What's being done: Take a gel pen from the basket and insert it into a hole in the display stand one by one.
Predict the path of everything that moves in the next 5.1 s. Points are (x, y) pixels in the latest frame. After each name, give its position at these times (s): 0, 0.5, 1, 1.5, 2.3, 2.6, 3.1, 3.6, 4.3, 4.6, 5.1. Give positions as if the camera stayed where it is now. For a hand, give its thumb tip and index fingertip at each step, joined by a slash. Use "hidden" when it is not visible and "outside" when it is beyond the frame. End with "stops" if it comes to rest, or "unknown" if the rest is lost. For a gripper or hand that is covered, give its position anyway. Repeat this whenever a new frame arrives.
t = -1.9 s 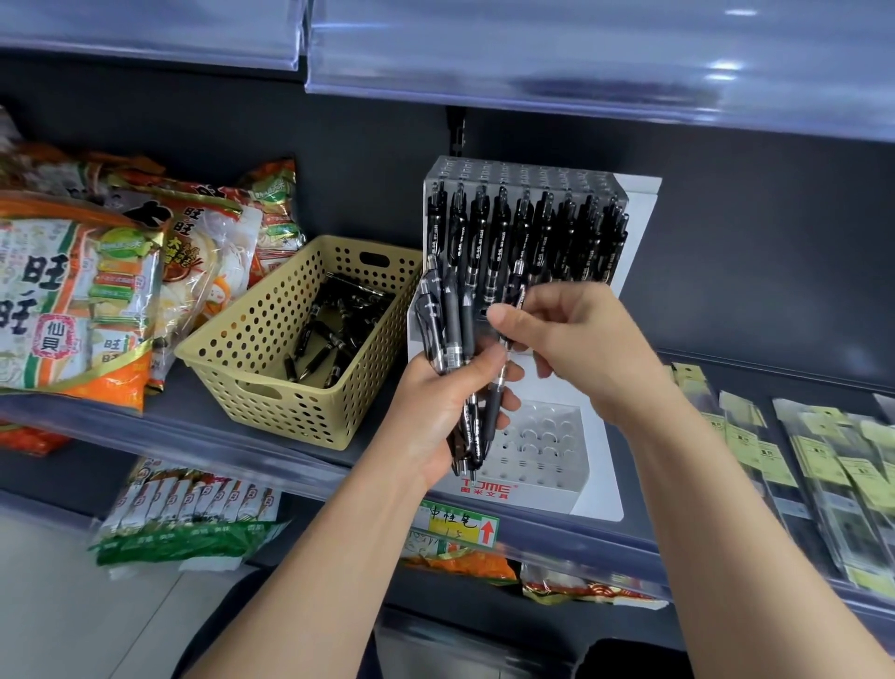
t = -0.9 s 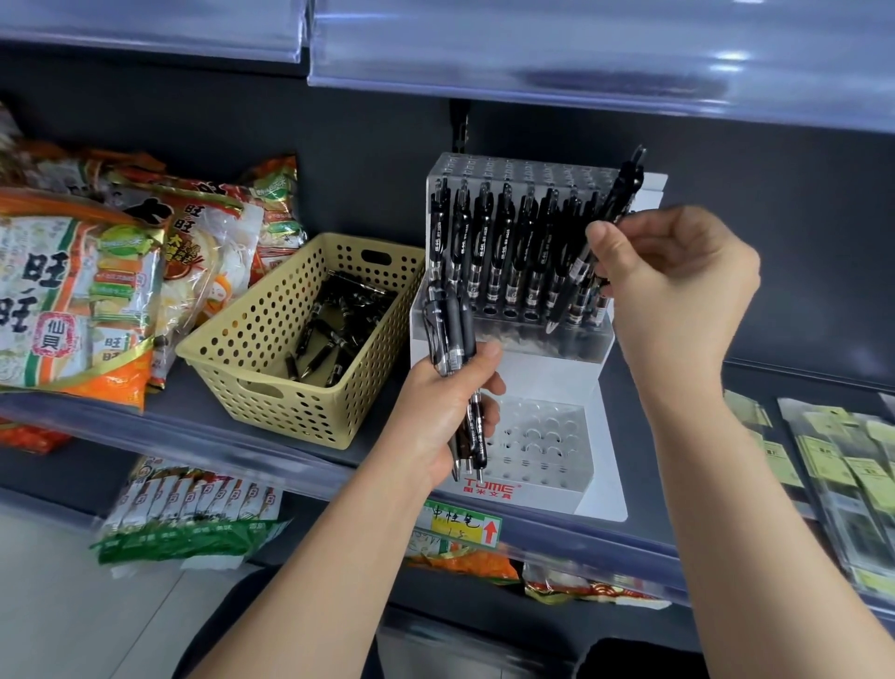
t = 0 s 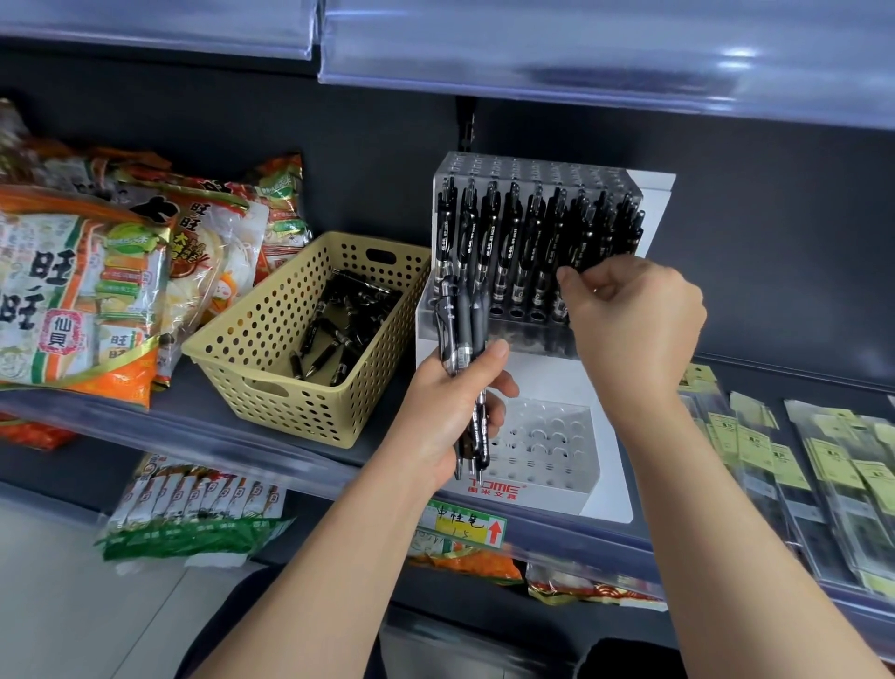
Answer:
bunch of black gel pens: (464, 375) (457, 368) (461, 378) (429, 376) (405, 371) (397, 367) (437, 378) (410, 367) (423, 367) (425, 367) (437, 375)
black gel pen: hidden (497, 348) (495, 339) (515, 335) (464, 363) (433, 381) (457, 349) (467, 298) (468, 354) (472, 341) (566, 235)
left hand: (510, 344)/(505, 356) (501, 342)/(511, 348) (520, 378)/(510, 379) (479, 338)/(511, 344) (423, 310)/(466, 321) (434, 318)/(443, 319) (494, 343)/(491, 357) (399, 301)/(443, 308) (478, 354)/(484, 363) (474, 343)/(464, 361) (448, 309)/(485, 359)
right hand: (571, 260)/(573, 288) (489, 295)/(509, 320) (457, 328)/(473, 329) (487, 282)/(513, 306) (424, 349)/(444, 340) (430, 284)/(425, 340) (456, 297)/(473, 311) (475, 320)/(483, 300) (464, 312)/(468, 337) (481, 327)/(488, 314) (575, 203)/(585, 221)

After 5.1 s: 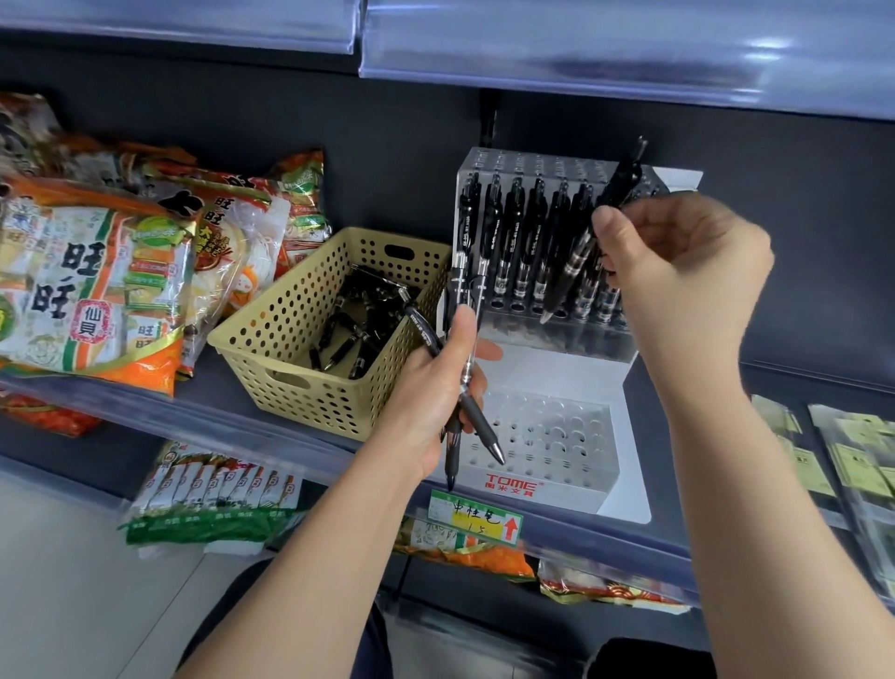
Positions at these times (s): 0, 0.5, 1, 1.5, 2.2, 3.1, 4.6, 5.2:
bunch of black gel pens: (459, 370) (459, 369) (461, 366) (473, 384) (470, 346) (454, 354) stops
black gel pen: (593, 231) (582, 255) (575, 260) hidden hidden hidden hidden hidden
black gel pen: (452, 375) (453, 375) (458, 374) (473, 380) (575, 245) (550, 253) (553, 256) (541, 261)
left hand: (471, 304)/(506, 355) (475, 307)/(507, 358) (494, 318)/(508, 360) (499, 367)/(504, 352) (526, 347)/(502, 354) (472, 331)/(481, 345) (472, 327)/(482, 341) (471, 326)/(483, 337)
right hand: (604, 199)/(613, 217) (585, 224)/(586, 240) (571, 248)/(580, 276) (425, 339)/(463, 344) (581, 205)/(600, 232) (543, 237)/(565, 285) (550, 240)/(581, 276) (523, 258)/(558, 300)

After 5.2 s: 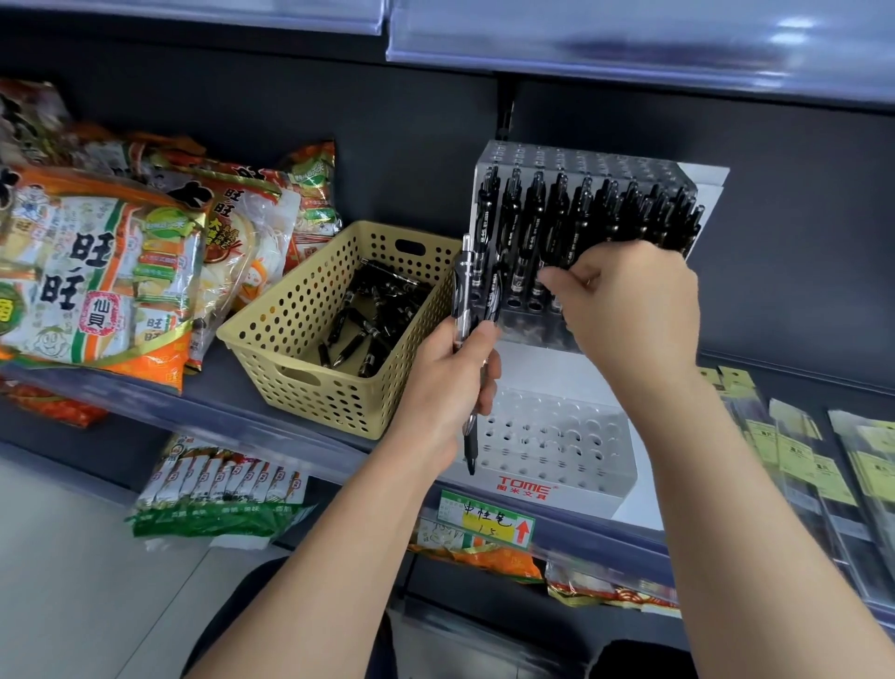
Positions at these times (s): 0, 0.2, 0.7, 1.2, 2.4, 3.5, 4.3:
bunch of black gel pens: (470, 347) (470, 338) (455, 338) (451, 343) hidden hidden hidden
black gel pen: hidden (491, 347) (543, 256) (558, 245) hidden hidden hidden
black gel pen: hidden hidden (469, 384) (460, 378) (487, 337) (555, 219) (529, 248)
left hand: (488, 326)/(500, 336) (493, 327)/(506, 332) (478, 314)/(499, 316) (472, 325)/(474, 329) (476, 322)/(491, 311) (444, 314)/(461, 333) (446, 308)/(468, 326)
right hand: (544, 256)/(579, 300) (497, 287)/(503, 315) (550, 221)/(548, 252) (566, 217)/(571, 243) (486, 280)/(499, 302) (572, 170)/(573, 200) (527, 218)/(550, 249)

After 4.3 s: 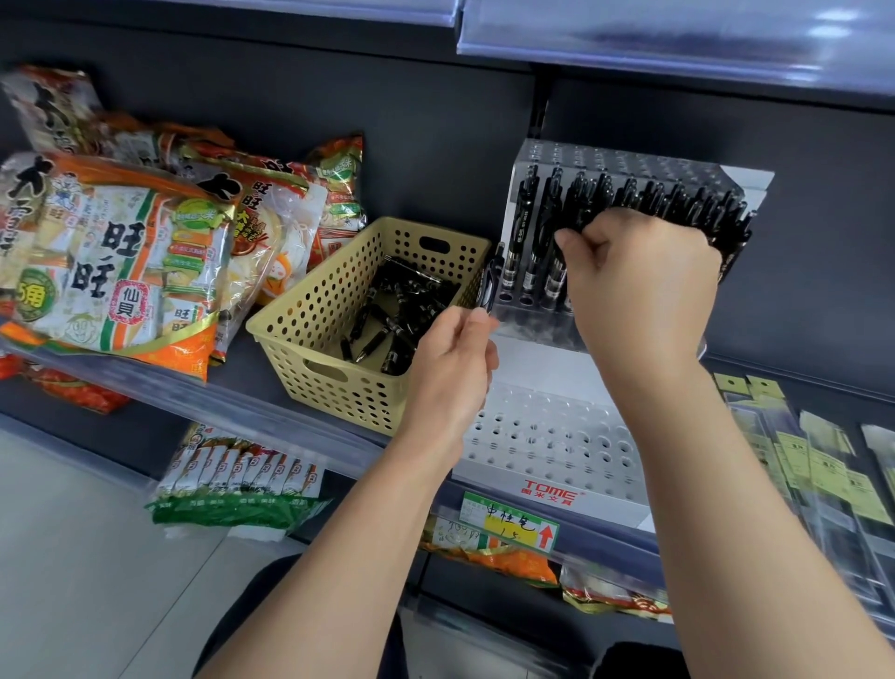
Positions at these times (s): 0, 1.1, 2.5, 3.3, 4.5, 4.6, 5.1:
black gel pen: (485, 301) (547, 225) hidden hidden hidden hidden hidden
bunch of black gel pens: hidden hidden (390, 335) (377, 345) (378, 234) (389, 257) (399, 339)
left hand: (479, 308)/(502, 326) (496, 314)/(504, 296) (391, 308)/(389, 317) (391, 344)/(395, 337) (406, 245)/(401, 216) (425, 270)/(417, 241) (379, 267)/(449, 322)
right hand: (569, 218)/(589, 251) (559, 190)/(564, 219) (413, 334)/(418, 330) (421, 335)/(429, 358) (404, 169)/(385, 225) (385, 167)/(370, 226) (395, 280)/(377, 315)

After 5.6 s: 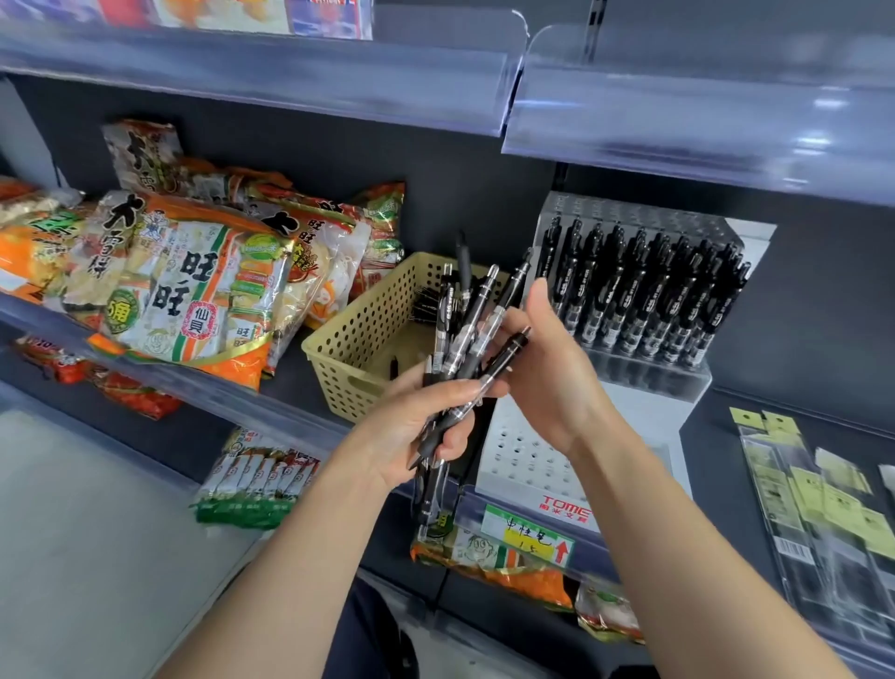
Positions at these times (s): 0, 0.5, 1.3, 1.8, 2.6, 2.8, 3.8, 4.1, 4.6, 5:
bunch of black gel pens: (450, 378) (458, 411) (433, 372) (467, 390) (480, 392) (476, 390) (463, 379) (461, 380) (460, 379) (471, 382)
black gel pen: hidden (528, 341) (468, 342) (509, 382) (585, 307) (575, 275) (562, 253) (557, 278) (554, 279) hidden
left hand: (484, 390)/(490, 377) (489, 433)/(502, 413) (465, 362)/(463, 345) (512, 387)/(507, 366) (517, 384)/(501, 367) (518, 379)/(493, 361) (501, 365)/(482, 354) (498, 363)/(482, 354) (494, 363)/(478, 353) (510, 368)/(509, 350)
right hand: (523, 280)/(456, 327) (537, 307)/(540, 337) (494, 363)/(490, 359) (513, 340)/(518, 346) (605, 273)/(614, 288) (588, 251)/(596, 264) (566, 217)/(575, 251) (540, 259)/(558, 288) (540, 264)/(561, 293) (524, 276)/(529, 319)

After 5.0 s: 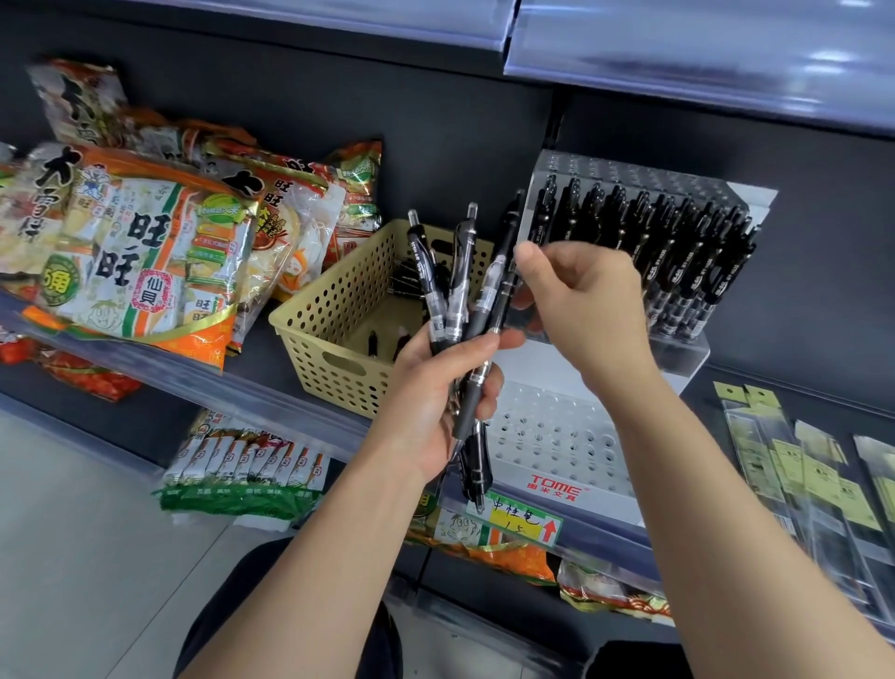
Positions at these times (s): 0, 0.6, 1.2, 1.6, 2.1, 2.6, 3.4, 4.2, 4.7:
bunch of black gel pens: (459, 357) (528, 400) (569, 444) (569, 450) (566, 447) (568, 449) (578, 456) (557, 466) (561, 464)
black gel pen: (489, 343) (662, 373) (781, 388) (719, 400) (697, 408) (697, 421) stops
black gel pen: hidden hidden (623, 394) (624, 400) (622, 403) (631, 399) (650, 402) (680, 368) (676, 371)
left hand: (501, 341)/(499, 322) (579, 406)/(571, 379) (611, 432)/(608, 424) (615, 436)/(610, 431) (614, 439)/(604, 432) (617, 444)/(607, 436) (643, 457)/(619, 439) (614, 427)/(602, 444) (608, 408)/(593, 440)
right hand: (517, 239)/(521, 288) (655, 310)/(679, 312) (714, 325)/(751, 344) (675, 347)/(703, 367) (655, 360)/(690, 390) (687, 372)/(696, 391) (663, 358)/(668, 378) (694, 335)/(697, 353) (689, 338)/(693, 358)

